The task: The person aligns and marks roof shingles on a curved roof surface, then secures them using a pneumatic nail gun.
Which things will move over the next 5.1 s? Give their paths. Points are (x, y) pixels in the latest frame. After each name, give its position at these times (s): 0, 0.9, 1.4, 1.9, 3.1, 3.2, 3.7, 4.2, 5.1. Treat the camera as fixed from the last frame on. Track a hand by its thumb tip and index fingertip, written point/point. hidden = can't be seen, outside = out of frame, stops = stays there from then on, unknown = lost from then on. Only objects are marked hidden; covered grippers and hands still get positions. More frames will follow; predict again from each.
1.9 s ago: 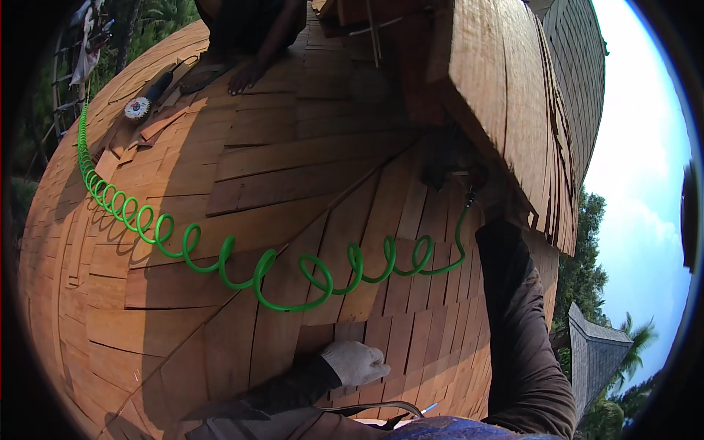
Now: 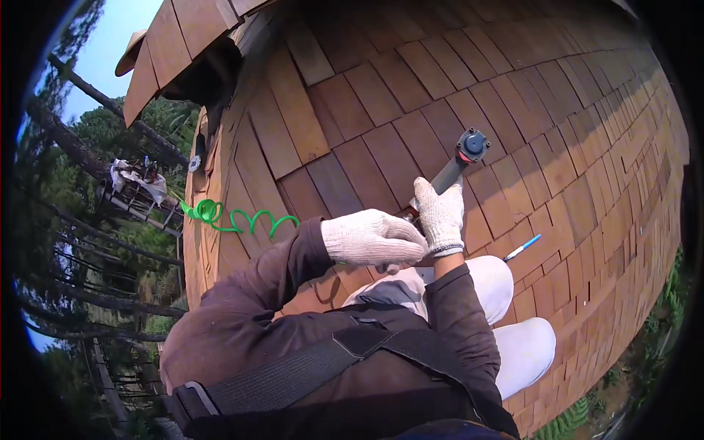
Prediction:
pneumatic nail gun: (455, 167) (451, 158) (440, 167) (434, 169) (418, 167) (420, 166) (445, 172) (508, 213) (499, 214)
green coiled air hose: (220, 216) (240, 232) hidden hidden (220, 229) (220, 229) (222, 230) (233, 231) (236, 231)
blue marker pen: (523, 247) (523, 247) hidden hidden (525, 236) (529, 223) (591, 209) (585, 216) (564, 214)
left hand: (418, 253)/(424, 245) (434, 210)/(430, 191) (425, 208)/(426, 178) (418, 201)/(420, 180) (406, 188)/(401, 182) (409, 188)/(404, 177) (436, 194)/(426, 184) (495, 226)/(485, 207) (483, 224)/(470, 211)
right hand: (422, 182)/(445, 177) (426, 186)/(438, 194) (516, 224)/(532, 232) (522, 236)/(533, 234) (524, 229)/(521, 235) (534, 213)/(533, 218) (589, 204)/(590, 193) (579, 210)/(584, 197) (566, 214)/(567, 199)

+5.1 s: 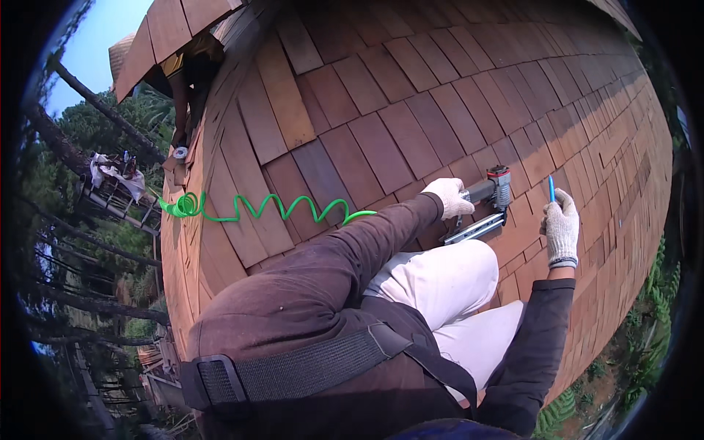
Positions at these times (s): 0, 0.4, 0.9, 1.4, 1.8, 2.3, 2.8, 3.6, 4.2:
pneumatic nail gun: (486, 201) (372, 123) (238, 109) (314, 107) (320, 114) (333, 123) (305, 123) (190, 188) (194, 216)
green coiled air hose: (225, 208) (192, 206) (184, 202) (195, 197) (206, 201) (196, 205) (177, 205) (170, 263) (182, 273)
blue marker pen: (551, 198) (543, 199) (538, 211) (536, 215) (535, 208) (532, 208) (536, 209) (538, 230) (544, 242)
left hand: (471, 210)/(458, 198) (361, 143)/(346, 139) (229, 123)/(231, 131) (306, 122)/(298, 127) (316, 132)/(298, 130) (322, 143)/(298, 130) (300, 144)/(286, 147) (194, 208)/(185, 208) (203, 234)/(192, 227)
right hand: (552, 202)/(553, 189) (545, 205)/(544, 191) (540, 217)/(539, 206) (539, 220)/(538, 210) (537, 213)/(539, 207) (535, 214)/(533, 207) (540, 216)/(537, 210) (541, 234)/(539, 230) (545, 246)/(545, 242)

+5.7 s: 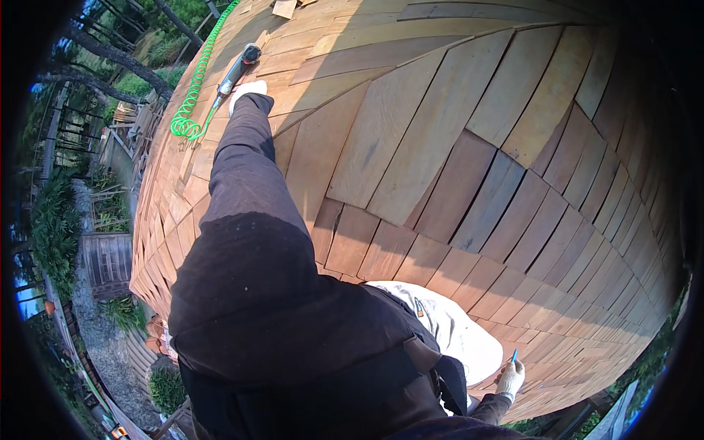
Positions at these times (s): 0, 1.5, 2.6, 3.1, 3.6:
blue marker pen: (513, 360) (469, 376) outside hidden hidden
left hand: (256, 92)/(257, 89) (452, 269)/(472, 265) (419, 303)/(408, 283) outside outside
right hand: (511, 363)/(512, 359) (463, 389)/(460, 386) outside outside outside

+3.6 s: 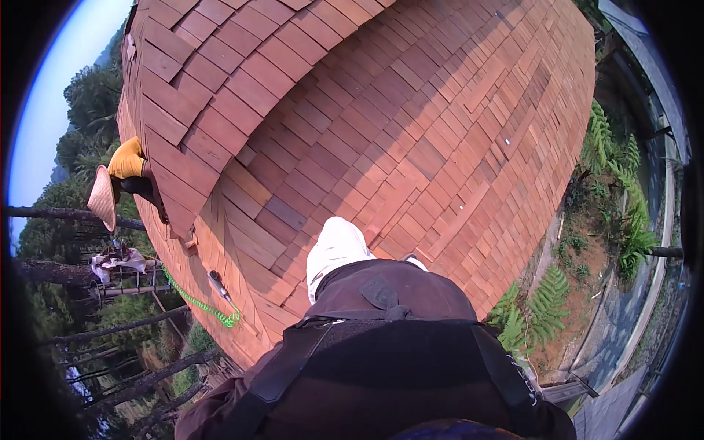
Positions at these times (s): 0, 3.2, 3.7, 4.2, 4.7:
blue marker pen: hidden hidden (642, 277) (518, 257) (504, 259)
woven conical straw hat: hidden (499, 131) (513, 146) (486, 255) (479, 268)

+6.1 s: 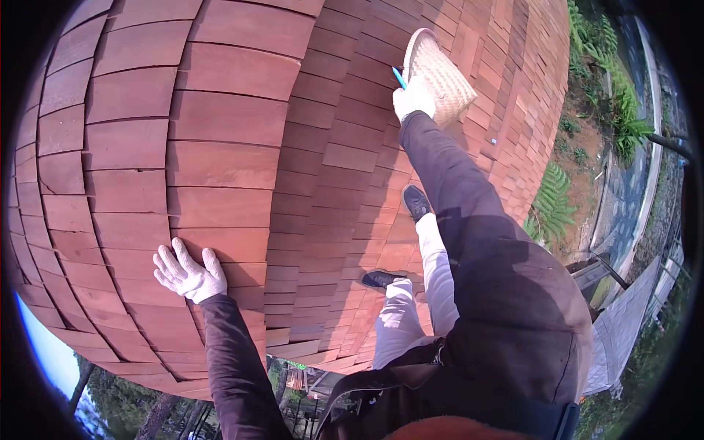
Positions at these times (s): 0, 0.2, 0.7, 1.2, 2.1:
blue marker pen: (400, 79) (374, 87) (362, 89) (388, 94) (393, 96)
woven conical straw hat: (438, 79) (419, 83) (406, 89) (423, 96) (431, 97)
right hand: (404, 88)/(415, 88) (376, 94)/(386, 92) (361, 96)/(369, 91) (382, 101)/(389, 104) (386, 106)/(397, 102)

